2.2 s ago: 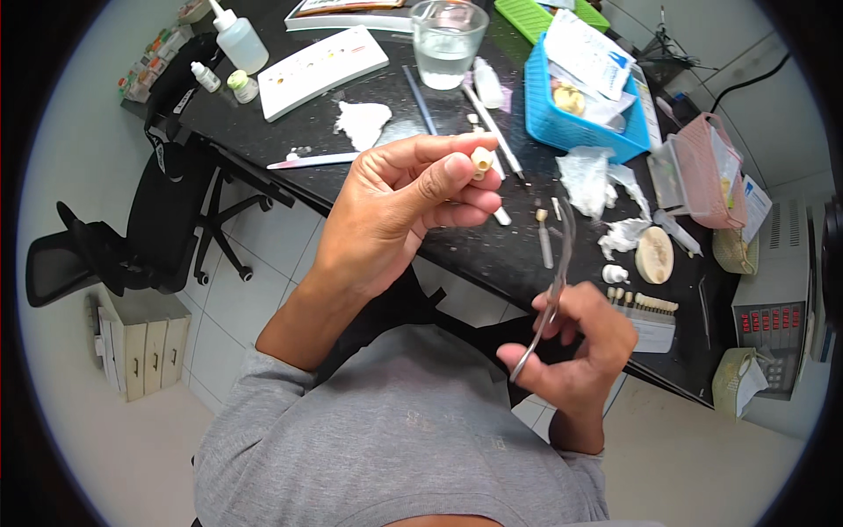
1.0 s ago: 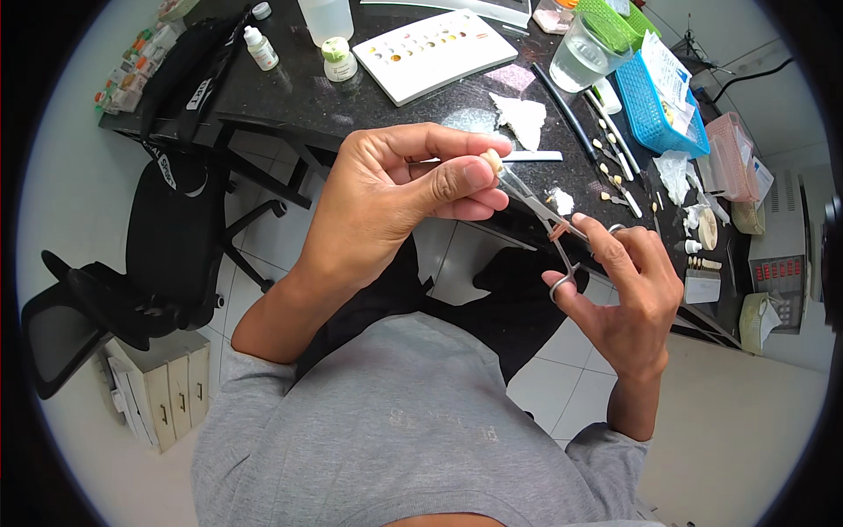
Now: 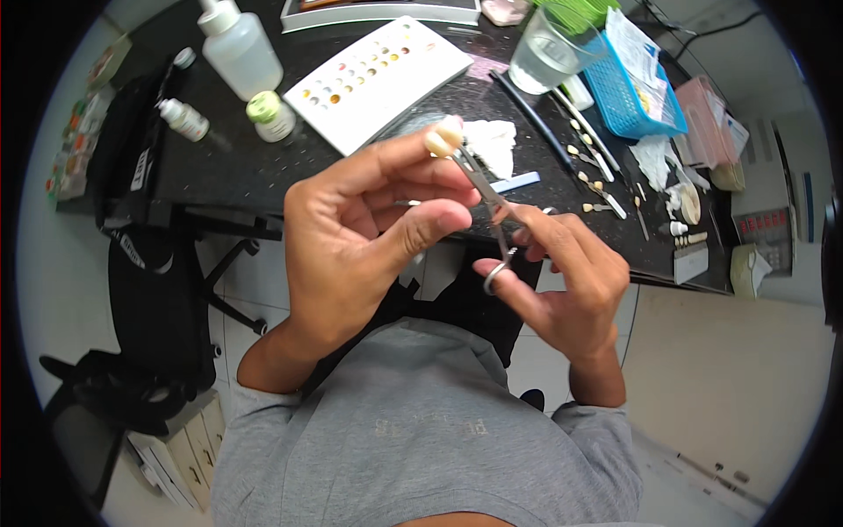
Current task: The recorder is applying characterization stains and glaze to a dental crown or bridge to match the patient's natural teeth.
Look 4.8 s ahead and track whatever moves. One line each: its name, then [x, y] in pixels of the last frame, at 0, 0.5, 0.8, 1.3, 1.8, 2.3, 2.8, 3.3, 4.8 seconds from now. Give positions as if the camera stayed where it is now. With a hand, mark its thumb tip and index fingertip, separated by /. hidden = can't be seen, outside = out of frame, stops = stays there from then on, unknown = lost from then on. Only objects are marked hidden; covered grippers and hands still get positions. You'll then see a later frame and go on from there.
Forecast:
ivory dental bridge: [444, 138] [338, 56] [343, 175] [346, 253] [351, 249] [345, 241] [332, 242] [328, 257] [343, 211]
steel locking forceps: [493, 204] [417, 154] [398, 256] [382, 280] [377, 276] [365, 270] [362, 260] [354, 263] [348, 247]
dark blue fine-tipped brush: [537, 123] [537, 123] [537, 123] [537, 112] [531, 105] [571, 125] [581, 77] [531, 61] [420, 218]
left hand: [464, 199]/[460, 143] [416, 135]/[408, 88] [370, 223]/[396, 195] [376, 276]/[383, 266] [373, 270]/[379, 262] [363, 262]/[373, 250] [354, 255]/[363, 247] [350, 260]/[360, 254] [347, 240]/[357, 222]
right hand: [493, 263]/[516, 205] [557, 210]/[571, 188] [576, 173]/[575, 149] [566, 159]/[564, 142] [561, 152]/[548, 111] [583, 155]/[581, 118] [546, 79]/[550, 64] [494, 66]/[496, 55] [417, 228]/[425, 200]

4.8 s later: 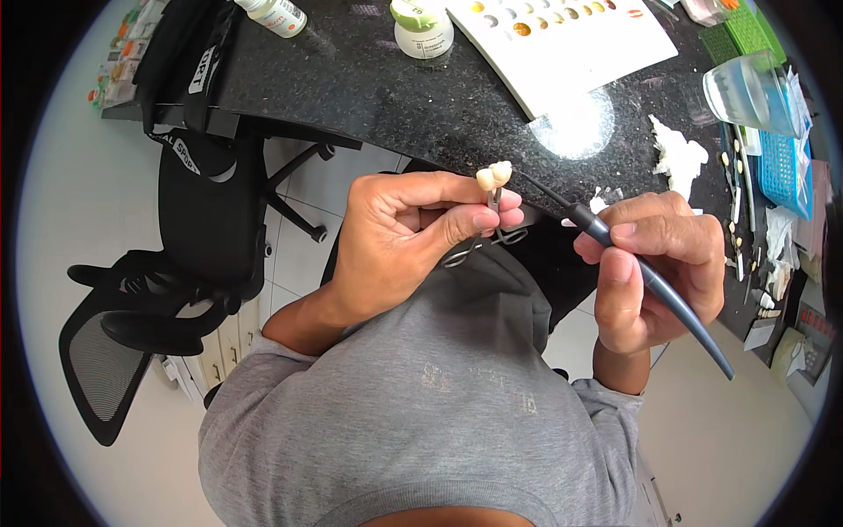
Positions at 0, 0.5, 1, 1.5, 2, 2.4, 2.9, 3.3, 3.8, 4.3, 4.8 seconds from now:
ivory dental bridge: [494, 175] [495, 178] [494, 181] [495, 182] [481, 190] [483, 203] [487, 203] [505, 190] [511, 190] stops
steel locking forceps: [491, 224] [494, 223] [493, 220] [495, 221] [451, 205] [446, 212] [436, 218] [461, 201] [468, 199] stops
dark blue fine-tipped brush: [632, 262] [628, 259] [625, 264] [694, 240] [766, 118] [751, 111] [750, 110] [755, 98] [650, 222] [639, 219] [634, 215]
left hand: [492, 216]/[509, 194] [490, 217]/[507, 191] [492, 219]/[507, 189] [488, 217]/[504, 190] [454, 213]/[454, 183] [451, 223]/[452, 189] [460, 229]/[454, 185] [464, 215]/[460, 178] [465, 206]/[469, 178] [466, 205]/[469, 175] [456, 208]/[466, 181]
right hand: [595, 243]/[630, 227] [589, 247]/[628, 225] [588, 247]/[620, 234] [664, 254]/[699, 216] [724, 83]/[729, 76] [707, 79]/[715, 73] [708, 78]/[716, 71] [728, 75]/[730, 65] [638, 225]/[656, 204] [613, 221]/[630, 198] [612, 225]/[629, 199]

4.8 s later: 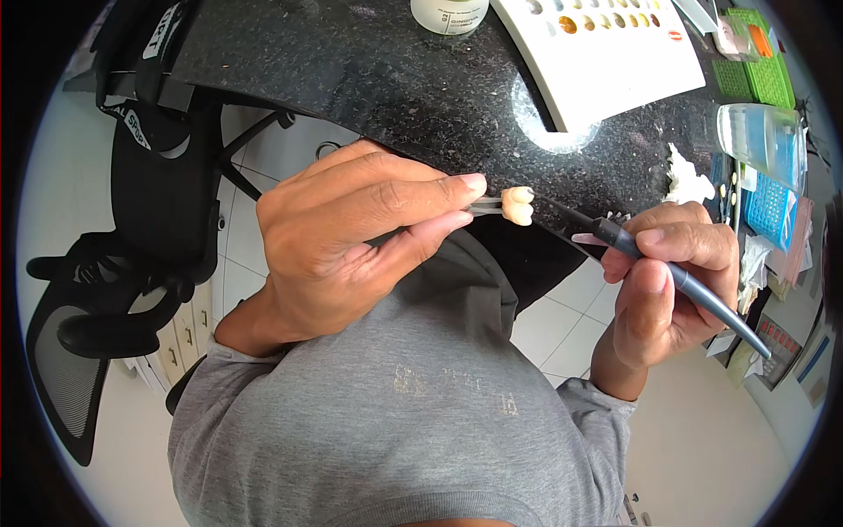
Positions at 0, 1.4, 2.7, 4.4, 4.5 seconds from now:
ivory dental bridge: [518, 206] [503, 210] [487, 231] [525, 208] [523, 202]
steel locking forceps: [473, 208] [463, 211] [455, 226] [483, 211] [482, 206]
dark blue fine-tipped brush: [661, 265] [730, 318] [778, 115] [718, 314] [699, 309]
left hand: [449, 213]/[470, 187] [454, 217]/[474, 185] [447, 239]/[466, 195] [461, 221]/[475, 192] [459, 216]/[473, 188]
right hand: [626, 260]/[650, 238] [724, 312]/[740, 289] [728, 63]/[732, 59] [717, 343]/[729, 279] [701, 341]/[712, 282]

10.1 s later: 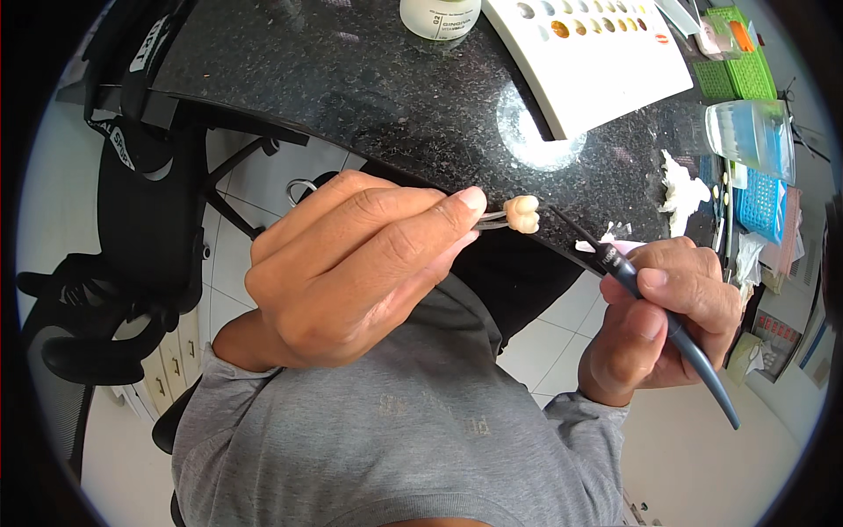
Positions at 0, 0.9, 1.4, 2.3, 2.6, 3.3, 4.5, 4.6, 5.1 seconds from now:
ivory dental bridge: [523, 213] [524, 212] [524, 211] [523, 208] [523, 208] [504, 255] [444, 175] stops
steel locking forceps: [483, 221] [486, 221] [487, 220] [484, 219] [483, 217] [456, 266] [452, 232] stops
dark blue fine-tipped brush: [655, 304] [649, 308] [643, 307] [646, 309] [650, 314] [805, 215] [768, 300] [682, 317] [595, 289]
right hand: [616, 295]/[642, 275] [616, 304]/[637, 277] [619, 301]/[641, 278] [621, 301]/[645, 280] [623, 302]/[648, 284] [775, 170]/[779, 156] [770, 303]/[780, 244] [661, 321]/[701, 283] [557, 279]/[605, 258]

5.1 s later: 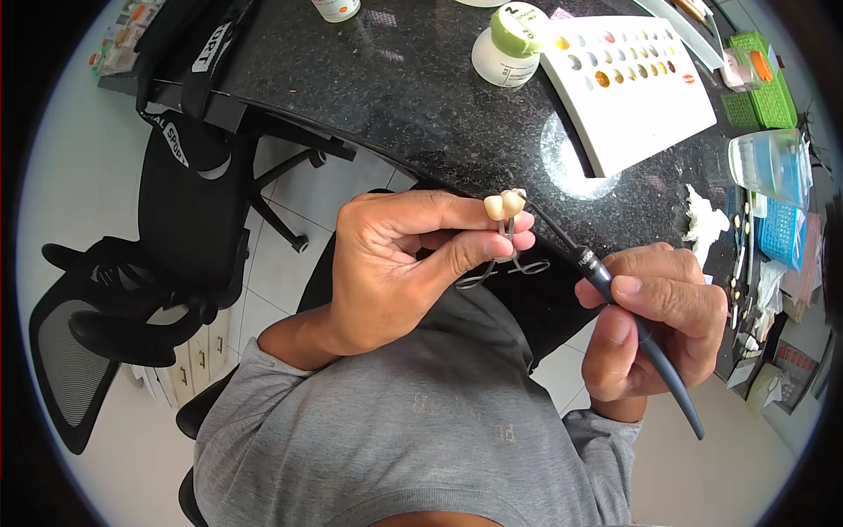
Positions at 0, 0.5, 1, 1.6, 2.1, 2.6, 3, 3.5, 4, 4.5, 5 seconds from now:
ivory dental bridge: [504, 204] [501, 185] [502, 183] [505, 186] [509, 188] [511, 190] [513, 193] [516, 196] [516, 193] [508, 190] [504, 182]
steel locking forceps: [508, 249] [508, 254] [508, 254] [511, 255] [512, 255] [511, 254] [511, 256] [511, 257] [511, 260] [511, 255] [509, 268]
dark blue fine-tipped brush: [622, 303] [631, 298] [627, 293] [626, 299] [624, 299] [626, 300] [624, 300] [627, 302] [621, 312] [626, 304] [645, 293]
left hand: [501, 246]/[517, 210] [499, 238]/[518, 216] [500, 235]/[522, 219] [504, 240]/[525, 213] [507, 246]/[522, 215] [507, 247]/[524, 214] [510, 251]/[523, 217] [513, 252]/[527, 219] [512, 250]/[523, 221] [508, 248]/[524, 217] [502, 239]/[525, 225]
right hand: [591, 295]/[630, 277] [598, 290]/[635, 268] [588, 285]/[625, 261] [592, 284]/[628, 263] [589, 287]/[628, 263] [596, 290]/[630, 268] [590, 293]/[629, 268] [590, 294]/[628, 270] [582, 304]/[624, 278] [595, 294]/[632, 271] [609, 283]/[647, 262]

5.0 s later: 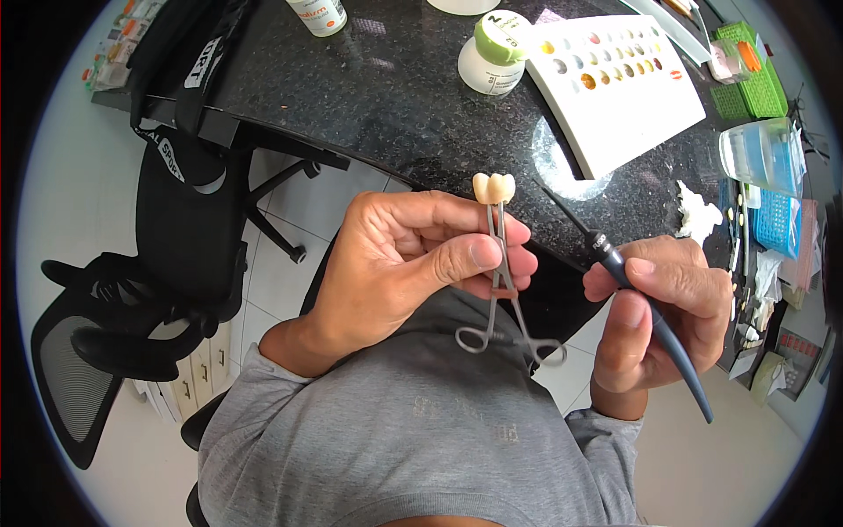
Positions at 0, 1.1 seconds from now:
ivory dental bridge: [494, 188] [482, 221]
steel locking forceps: [502, 273] [503, 303]
dark blue fine-tipped brush: [637, 291] [791, 191]
left hand: [494, 245]/[517, 230] [486, 265]/[497, 264]
right hand: [601, 283]/[638, 261] [749, 146]/[752, 140]

